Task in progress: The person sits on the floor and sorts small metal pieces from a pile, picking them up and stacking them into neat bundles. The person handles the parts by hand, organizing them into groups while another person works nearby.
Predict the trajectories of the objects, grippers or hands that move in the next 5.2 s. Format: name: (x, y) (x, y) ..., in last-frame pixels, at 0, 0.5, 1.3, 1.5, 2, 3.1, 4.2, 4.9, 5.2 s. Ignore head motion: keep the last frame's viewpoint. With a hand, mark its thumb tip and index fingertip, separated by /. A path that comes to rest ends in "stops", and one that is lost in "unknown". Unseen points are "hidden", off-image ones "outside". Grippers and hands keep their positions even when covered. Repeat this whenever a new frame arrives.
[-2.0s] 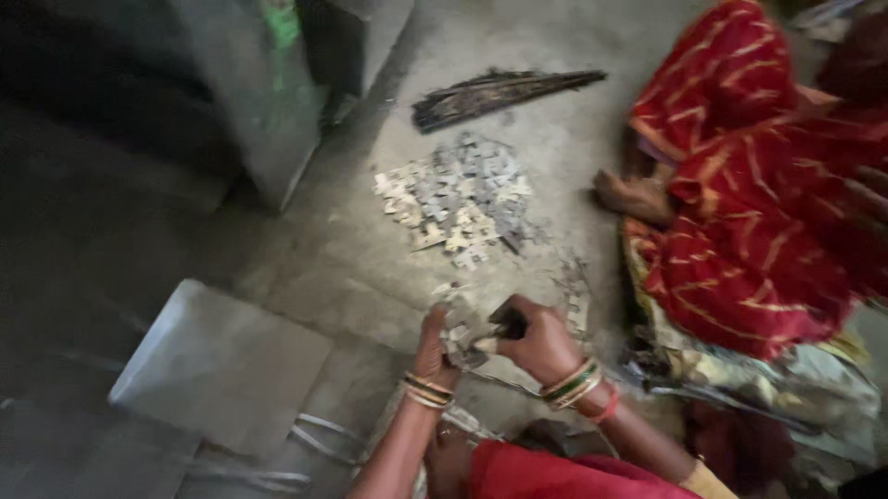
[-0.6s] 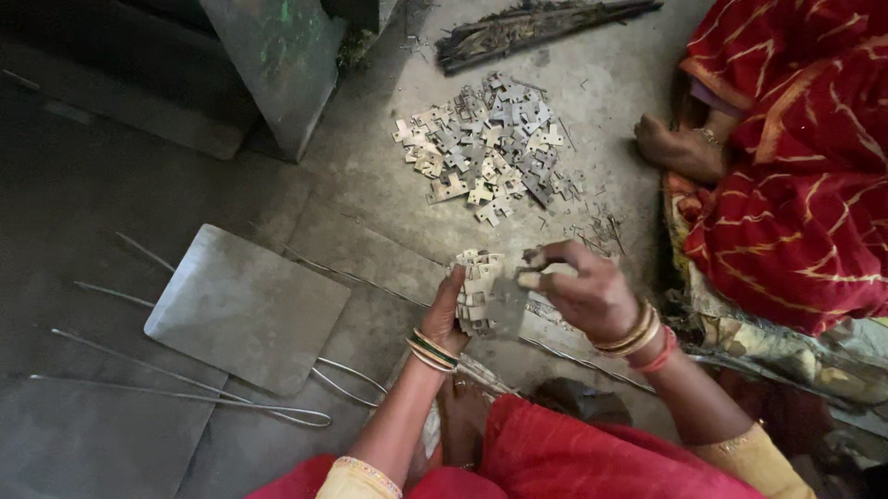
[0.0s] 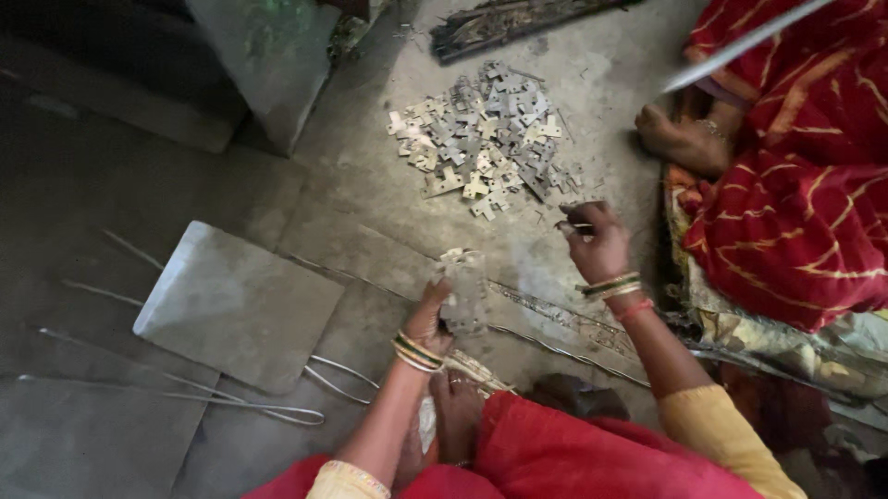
thick stack of notched metal plates: (462, 291) (435, 287) (437, 286) (429, 290) (426, 291) (431, 295) (454, 287) (511, 251) (488, 255)
left hand: (447, 283)/(454, 268) (431, 281)/(443, 275) (427, 280)/(430, 266) (413, 282)/(429, 273) (412, 282)/(432, 274) (416, 286)/(436, 276) (462, 286)/(458, 263) (504, 286)/(501, 234) (474, 222)/(479, 227)
right hand: (564, 228)/(565, 211) (540, 194)/(546, 184) (489, 283)/(480, 265) (501, 244)/(496, 229) (512, 204)/(489, 197) (543, 219)/(530, 206) (486, 298)/(492, 266) (503, 280)/(514, 228) (501, 282)/(501, 235)

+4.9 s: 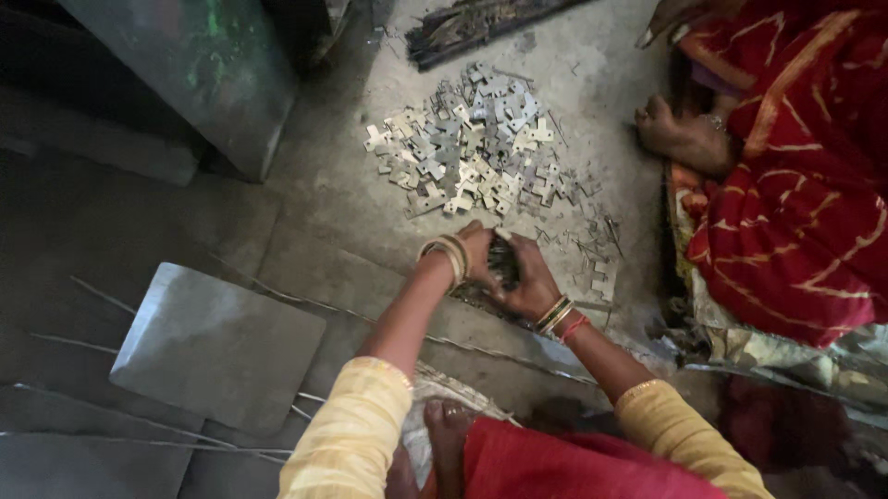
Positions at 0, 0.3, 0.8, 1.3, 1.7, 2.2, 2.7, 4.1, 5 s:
thick stack of notched metal plates: (499, 262) (476, 268) (475, 262) (478, 266) (476, 263) (482, 256) (481, 259) (479, 265) (484, 266)
left hand: (494, 297)/(490, 243) (459, 236)/(466, 239) (486, 264)/(455, 213) (488, 304)/(456, 216) (484, 305)/(460, 230) (500, 289)/(460, 227) (495, 303)/(458, 222) (477, 315)/(463, 226) (495, 317)/(467, 218)
right hand: (492, 292)/(501, 239) (491, 294)/(488, 246) (483, 294)/(486, 239) (486, 296)/(493, 235) (483, 295)/(492, 230) (483, 290)/(498, 226) (485, 290)/(494, 228) (481, 295)/(494, 225) (475, 301)/(506, 222)

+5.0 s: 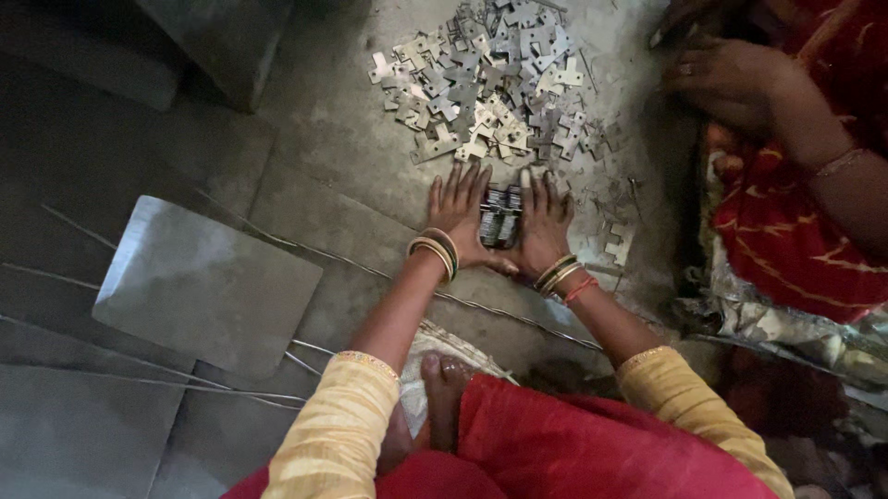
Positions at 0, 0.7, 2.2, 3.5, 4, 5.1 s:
thick stack of notched metal plates: (501, 216) (501, 216) (500, 221) (468, 204) (320, 168) (326, 170)
left hand: (508, 271)/(489, 161) (514, 264)/(488, 170) (493, 250)/(509, 188) (501, 218)/(461, 187) (357, 186)/(315, 167) (394, 182)/(338, 109)
right hand: (487, 252)/(529, 169) (485, 251)/(532, 176) (483, 247)/(525, 187) (516, 261)/(534, 203) (515, 259)/(532, 203) (501, 151)/(486, 107)

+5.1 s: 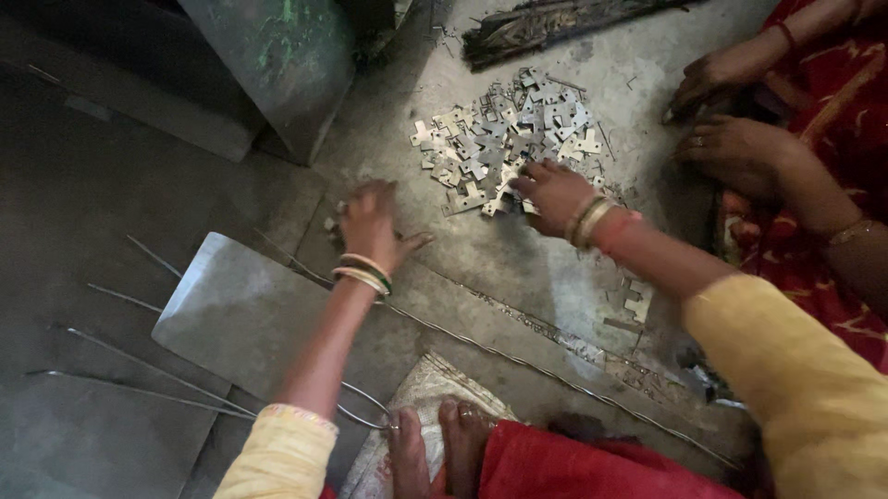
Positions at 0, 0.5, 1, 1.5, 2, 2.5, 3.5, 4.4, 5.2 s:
small stack of notched metal plates: hidden hidden hidden hidden (488, 202) (485, 235) (487, 287) (477, 294) (485, 288)
left hand: (430, 242)/(388, 180) (467, 231)/(440, 163) (467, 223)/(456, 201) (475, 212)/(465, 186) (495, 216)/(488, 197) (487, 244)/(489, 234) (493, 285)/(491, 269) (470, 276)/(481, 268) (472, 270)/(487, 266)
right hand: (526, 220)/(514, 182) (490, 205)/(473, 157) (601, 209)/(595, 179) (549, 221)/(542, 190) (605, 221)/(602, 196) (572, 244)/(574, 217) (551, 272)/(547, 252) (548, 281)/(538, 268) (567, 269)/(560, 257)

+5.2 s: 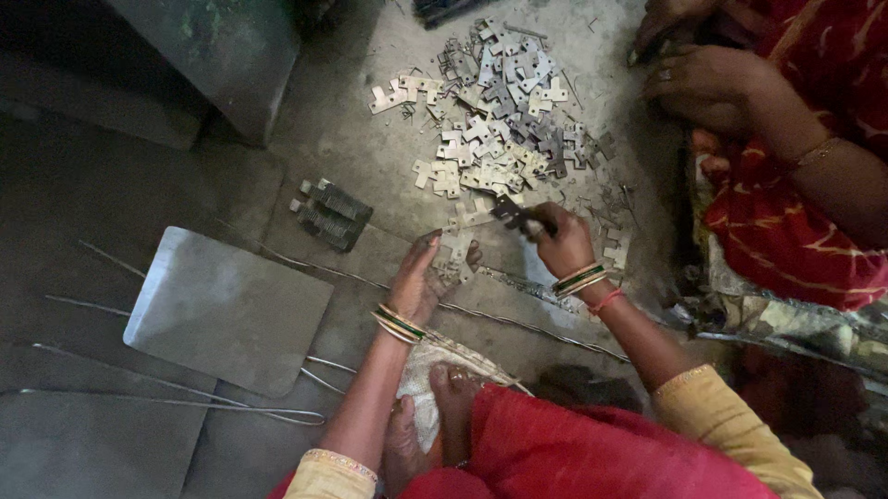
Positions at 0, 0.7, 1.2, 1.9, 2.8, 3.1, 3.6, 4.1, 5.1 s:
small stack of notched metal plates: (452, 258) (450, 258) (451, 252) (441, 252) (442, 259) (443, 259) (440, 262) (446, 262) (430, 256)
notched metal plate: hidden hidden (497, 177) (485, 229) hidden hidden hidden hidden hidden
left hand: (436, 241)/(452, 235) (418, 231)/(456, 222) (411, 230)/(454, 222) (449, 260)/(445, 230) (446, 252)/(444, 237) (454, 261)/(447, 238) (443, 254)/(441, 240) (440, 245)/(446, 240) (432, 254)/(422, 233)
right hand: (535, 227)/(526, 216) (501, 226)/(492, 212) (495, 207)/(509, 189) (508, 236)/(499, 223) (524, 233)/(522, 218) (508, 235)/(513, 225) (516, 228)/(506, 227) (492, 208)/(496, 191) (480, 226)/(478, 213)

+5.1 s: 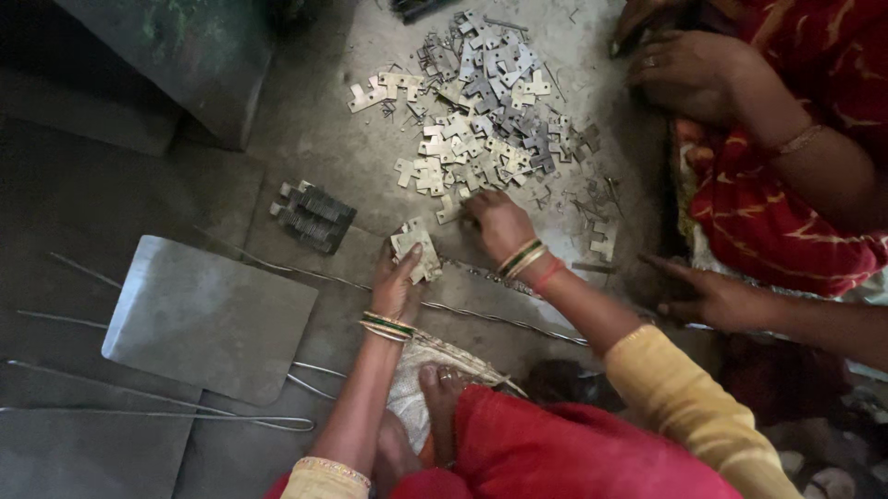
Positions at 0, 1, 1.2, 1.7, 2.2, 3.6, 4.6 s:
small stack of notched metal plates: (416, 251) (415, 256) (413, 253) (419, 250) (437, 252) (444, 269) (425, 260)
dark notched metal plate: hidden (458, 220) (468, 214) (463, 245) hidden hidden hidden
left hand: (418, 248)/(407, 227) (376, 237)/(418, 231) (363, 242)/(407, 229) (387, 240)/(413, 232) (426, 243)/(431, 236) (455, 276)/(444, 253) (435, 254)/(418, 235)
right hand: (466, 218)/(464, 205) (484, 225)/(473, 206) (492, 222)/(484, 210) (474, 247)/(462, 233) (508, 191)/(500, 187) (532, 214)/(532, 212) (475, 270)/(463, 250)

